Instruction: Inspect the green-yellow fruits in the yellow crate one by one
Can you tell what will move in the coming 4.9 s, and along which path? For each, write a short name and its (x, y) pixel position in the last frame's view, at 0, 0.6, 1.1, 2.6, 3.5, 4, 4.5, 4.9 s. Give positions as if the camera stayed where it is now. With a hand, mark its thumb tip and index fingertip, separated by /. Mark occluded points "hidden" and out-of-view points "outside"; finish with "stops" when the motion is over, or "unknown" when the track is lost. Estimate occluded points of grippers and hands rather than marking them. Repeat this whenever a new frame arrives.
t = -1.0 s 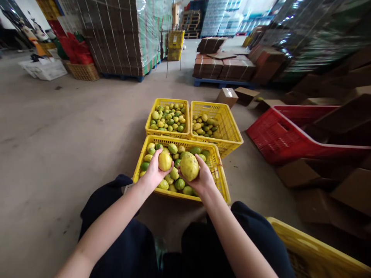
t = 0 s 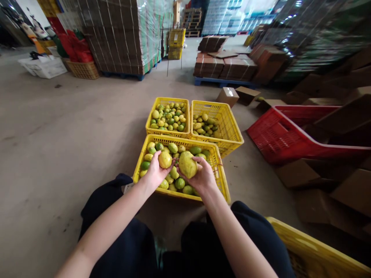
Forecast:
small yellow lemon: (165, 160) (164, 159) (166, 160) (173, 152) (173, 152) (176, 155) (171, 158) (173, 158)
large blemished yellow lemon: (187, 164) (190, 164) (191, 164) (193, 155) (188, 158) (191, 162) (190, 164) (188, 165)
left hand: (161, 151)/(167, 151) (159, 153)/(170, 154) (160, 155)/(172, 156) (183, 158)/(171, 147) (169, 145)/(169, 148) (175, 147)/(174, 152) (168, 149)/(171, 152) (179, 156)/(176, 154)
right hand: (191, 158)/(185, 153) (192, 159)/(182, 156) (196, 159)/(190, 157) (183, 158)/(199, 149) (194, 151)/(193, 150) (193, 151)/(190, 152) unknown

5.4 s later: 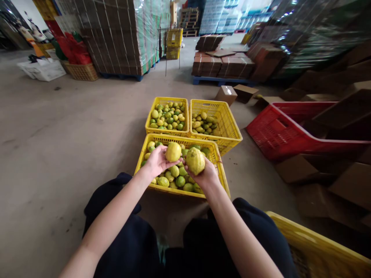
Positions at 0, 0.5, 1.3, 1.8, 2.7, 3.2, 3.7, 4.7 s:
small yellow lemon: (173, 152) (167, 155) (168, 154) (166, 149) (178, 148) (179, 156) (191, 158) (199, 166)
large blemished yellow lemon: (195, 161) (193, 159) (190, 156) (191, 156) (197, 153) (198, 163) (208, 165) (218, 177)
left hand: (167, 147)/(175, 148) (163, 145)/(173, 150) (164, 148)/(174, 149) (170, 144)/(165, 142) (175, 145)/(173, 142) (190, 160)/(182, 152) (194, 154)/(188, 155) (199, 161)/(197, 158)
right hand: (198, 150)/(192, 153) (198, 149)/(188, 153) (193, 152)/(185, 150) (189, 149)/(193, 150) (198, 157)/(201, 147) (190, 160)/(191, 158) (209, 158)/(208, 157) (229, 166)/(217, 167)

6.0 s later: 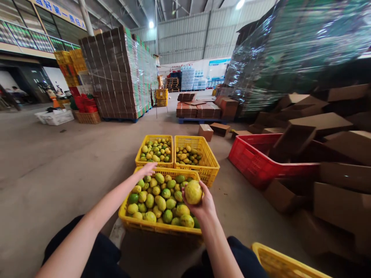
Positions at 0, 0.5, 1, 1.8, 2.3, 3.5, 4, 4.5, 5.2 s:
large blemished yellow lemon: (193, 192) (193, 168) (193, 151) hidden hidden hidden hidden hidden hidden
smooth yellow lemon with dark tip: hidden hidden hidden (185, 195) hidden (196, 190) (204, 193) (173, 181) (155, 183)
bumpy green-yellow lemon: hidden hidden (181, 210) (181, 210) (181, 210) hidden (180, 187) (156, 185) (137, 186)
left hand: (160, 166)/(158, 170) (137, 209)/(138, 206) (134, 207)/(133, 207) (130, 194)/(131, 192) (135, 194)/(134, 192) unknown

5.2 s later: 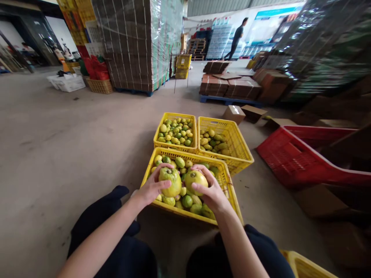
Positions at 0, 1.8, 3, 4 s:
smooth yellow lemon with dark tip: (195, 182) (194, 171) (198, 181) (203, 185)
bumpy green-yellow lemon: (170, 181) (181, 177) (217, 190) (226, 201)
left hand: (172, 184)/(172, 169) (174, 162)/(184, 161) (199, 166)/(205, 177) (213, 180)/(214, 185)
right hand: (191, 183)/(194, 170) (196, 165)/(191, 161) (202, 188)/(211, 178) (207, 195)/(216, 185)

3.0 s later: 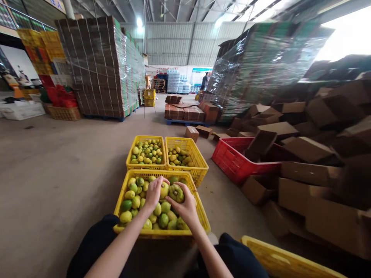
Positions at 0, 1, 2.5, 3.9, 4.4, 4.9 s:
smooth yellow lemon with dark tip: (163, 190) (165, 192) (147, 230) (156, 185) (156, 191) (157, 194)
bumpy green-yellow lemon: (176, 193) (181, 197) (166, 228) (168, 188) (166, 190) (168, 193)
left hand: (161, 176)/(168, 185) (171, 185)/(173, 189) (148, 216)/(152, 220) (151, 177)/(155, 178) (151, 181)/(154, 184) (153, 184)/(158, 188)
right hand: (167, 195)/(173, 185) (169, 199)/(176, 189) (156, 229)/(164, 218) (170, 178)/(167, 182) (167, 179)/(164, 183) (170, 183)/(167, 187)

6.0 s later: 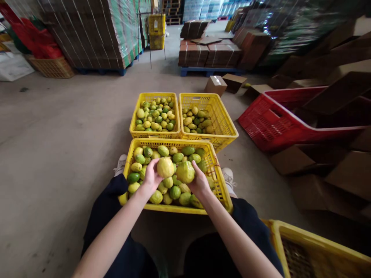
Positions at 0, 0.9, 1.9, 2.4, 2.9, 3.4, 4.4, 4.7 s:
smooth yellow lemon with dark tip: hidden (164, 168) (167, 164) (167, 162) (172, 164) (169, 165) stops
right hand: (188, 159)/(184, 161) (188, 165)/(180, 168) (176, 173)/(189, 159) (190, 162)/(188, 159) (188, 166)/(187, 161) (186, 167)/(186, 159) (179, 176)/(182, 164) (177, 175)/(181, 164)

